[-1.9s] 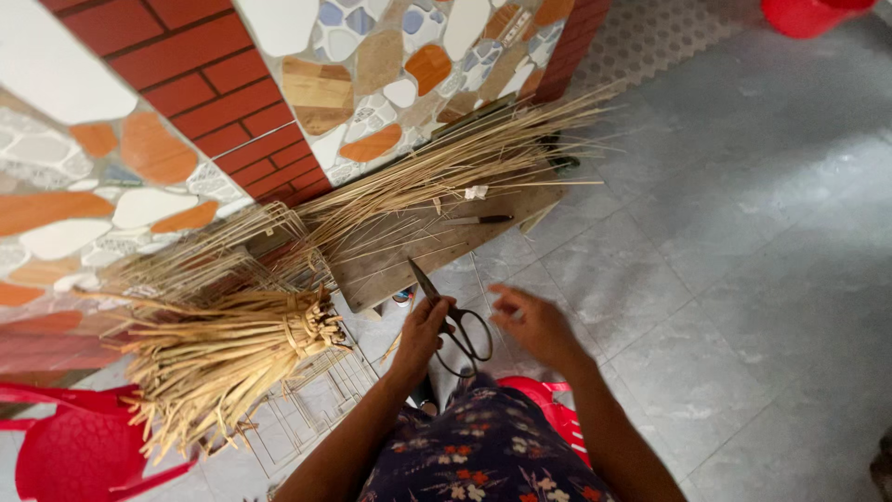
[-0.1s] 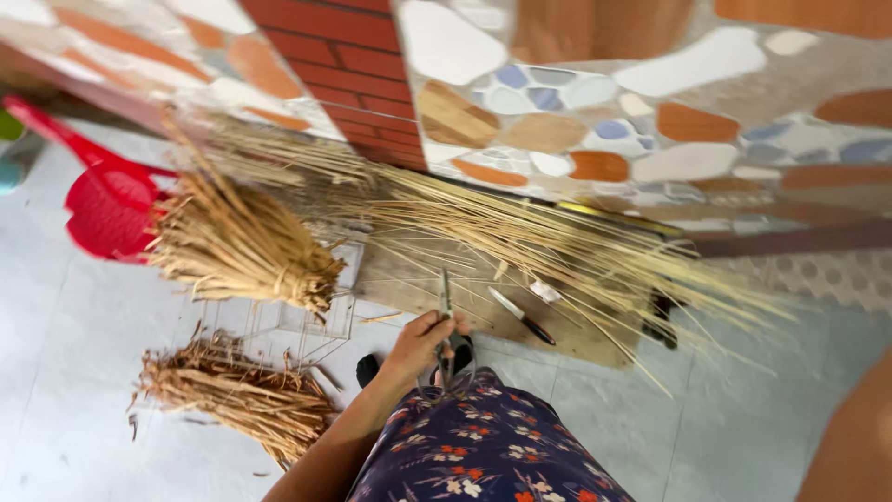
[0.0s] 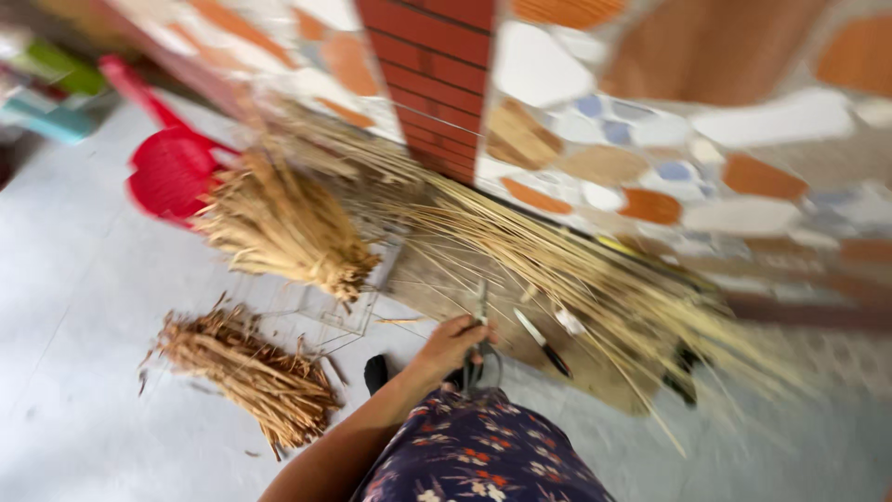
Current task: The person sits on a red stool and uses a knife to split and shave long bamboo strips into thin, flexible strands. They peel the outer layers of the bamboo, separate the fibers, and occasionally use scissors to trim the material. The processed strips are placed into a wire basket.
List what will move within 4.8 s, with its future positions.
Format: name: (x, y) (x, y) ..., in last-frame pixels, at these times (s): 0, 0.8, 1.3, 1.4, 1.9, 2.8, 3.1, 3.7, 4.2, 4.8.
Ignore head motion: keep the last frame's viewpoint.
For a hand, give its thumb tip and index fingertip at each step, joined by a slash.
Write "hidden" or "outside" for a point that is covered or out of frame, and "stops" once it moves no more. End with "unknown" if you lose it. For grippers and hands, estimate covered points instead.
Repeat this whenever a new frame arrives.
dark metal scissors: (481, 335) (356, 306) (336, 284) (339, 280) (384, 266) (398, 274) stops
left hand: (485, 328)/(493, 327) (358, 289)/(367, 297) (341, 290)/(343, 278) (342, 289)/(344, 277) (355, 284)/(360, 278) (374, 282)/(376, 275) (377, 283)/(374, 277) (381, 297)/(378, 277) (367, 282)/(366, 273) (293, 232)/(297, 225)
right hand: (844, 294)/(877, 292) (370, 328)/(374, 306) (349, 305)/(352, 281) (355, 297)/(358, 273) (393, 283)/(395, 264) (405, 289)/(410, 274) (401, 288)/(407, 273) (463, 230)/(463, 222) (471, 229)/(472, 225) (325, 217)/(336, 195)

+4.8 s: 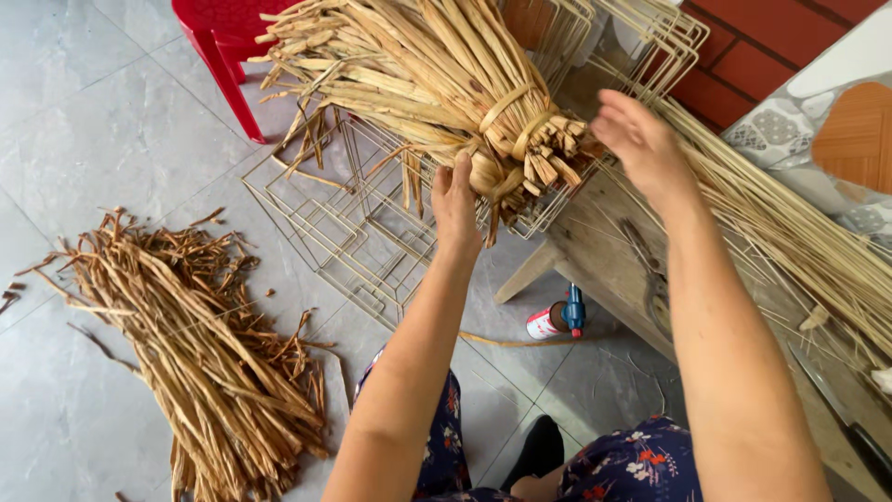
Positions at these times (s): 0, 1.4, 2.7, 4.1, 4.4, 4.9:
black-handled knife: (845, 418) (845, 418) (845, 418) (848, 403) (851, 380) (868, 369)
left hand: (461, 159)/(449, 159) (326, 226)/(310, 206) (243, 167)/(237, 167) (643, 269)/(644, 263) (690, 206)/(692, 204) (699, 200)/(694, 195)
right hand: (601, 126)/(607, 101) (524, 124)/(506, 132) (637, 209)/(631, 199) (769, 360)/(764, 344) (756, 347)/(738, 325) (759, 340)/(741, 322)

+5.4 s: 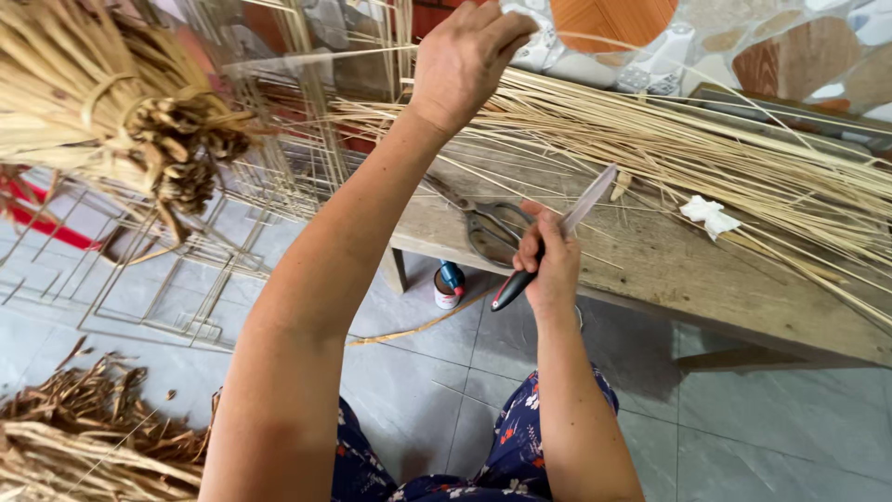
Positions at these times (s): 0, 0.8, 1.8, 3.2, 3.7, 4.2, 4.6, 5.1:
black-handled knife: (553, 240) (584, 253) hidden outside outside outside outside hidden
red plastic chair: (35, 209) (35, 209) (35, 209) (35, 209) outside outside outside outside
long thin bamboo strip: (537, 32) (323, 300) (59, 220) hidden hidden hidden outside hidden
left hand: (528, 35)/(524, 26) (180, 377)/(181, 369) (64, 200)/(83, 195) unknown
right hand: (548, 214)/(528, 208) (600, 206)/(585, 213) unknown

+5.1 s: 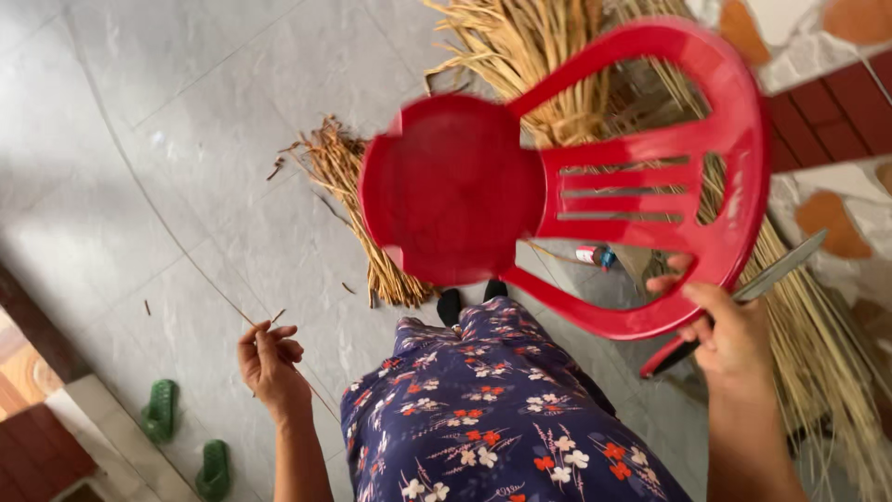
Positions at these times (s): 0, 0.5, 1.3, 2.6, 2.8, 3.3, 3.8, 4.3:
black-handled knife: (732, 304) outside outside hidden hidden (696, 430) (582, 237) (596, 249)
red plastic chair: (530, 192) (550, 366) (622, 448) (431, 472) stops
long thin bamboo strip: (223, 296) (257, 294) (329, 271) (422, 229) (424, 203) (488, 168) (523, 179) (565, 224)
left hand: (259, 329)/(267, 323) (270, 317)/(282, 311) (331, 290)/(339, 288) (418, 256)/(427, 256) (423, 216)/(432, 215) (481, 163)/(481, 162) (525, 167)/(530, 162) (500, 220)/(480, 196)
right hand: (693, 285)/(683, 262) outside/(673, 478) outside outside outside (693, 401)/(682, 391) (561, 231)/(553, 231) (579, 247)/(573, 248)

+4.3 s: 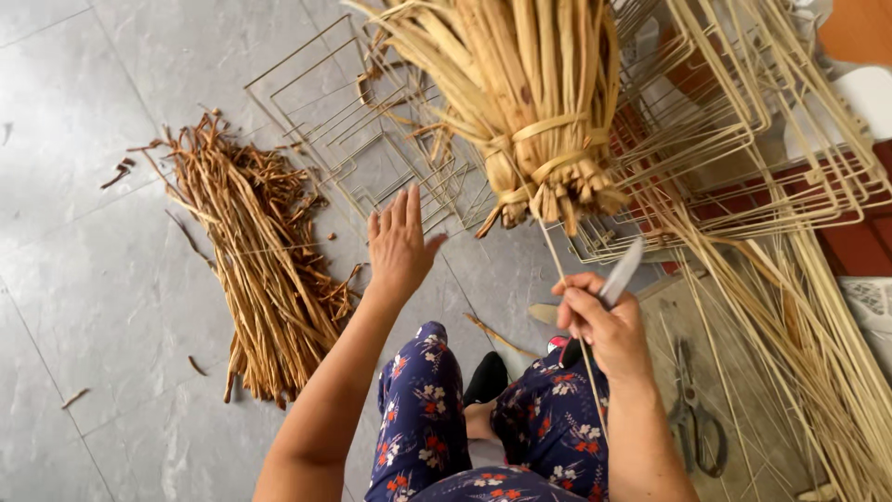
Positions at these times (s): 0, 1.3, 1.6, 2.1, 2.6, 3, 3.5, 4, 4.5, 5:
black-handled knife: (602, 303) outside outside outside outside outside outside outside outside outside
long thin bamboo strip: (551, 251) (593, 415) (546, 391) (564, 376) (591, 386) (517, 407) (593, 456) outside outside outside
left hand: (440, 234)/(410, 187) (475, 309)/(466, 276) (529, 347)/(547, 327) (426, 253)/(439, 236) (403, 271)/(367, 211) (536, 441)/(548, 423) (552, 444)/(551, 428) outside outside outside
right hand: (571, 296)/(559, 296) outside/(613, 497) outside outside outside outside outside outside outside outside

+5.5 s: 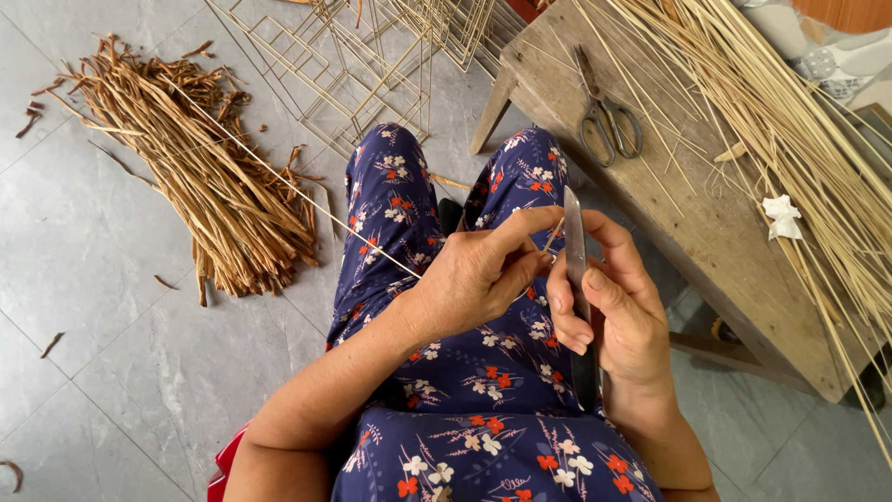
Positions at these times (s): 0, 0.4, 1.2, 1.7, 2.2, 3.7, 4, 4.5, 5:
black-handled knife: (580, 296) (576, 291) (566, 281) (573, 279) (569, 282) (560, 273) (562, 276) stops
long thin bamboo strip: (314, 204) (313, 228) (310, 244) (316, 248) (316, 237) (320, 225) (320, 226) (315, 220) (312, 221)
left hand: (539, 263)/(556, 207) (538, 247)/(554, 199) (530, 234)/(547, 187) (538, 220)/(544, 192) (537, 219)/(533, 205) (528, 198)/(520, 179) (526, 199)/(520, 186) (524, 200)/(519, 184) (530, 209)/(531, 191)
right hand: (598, 272)/(577, 214) (589, 266)/(573, 209) (574, 250)/(560, 197) (595, 246)/(562, 190) (593, 254)/(555, 200) (577, 243)/(557, 183) (575, 247)/(558, 184) (589, 250)/(557, 180) (594, 253)/(567, 169)

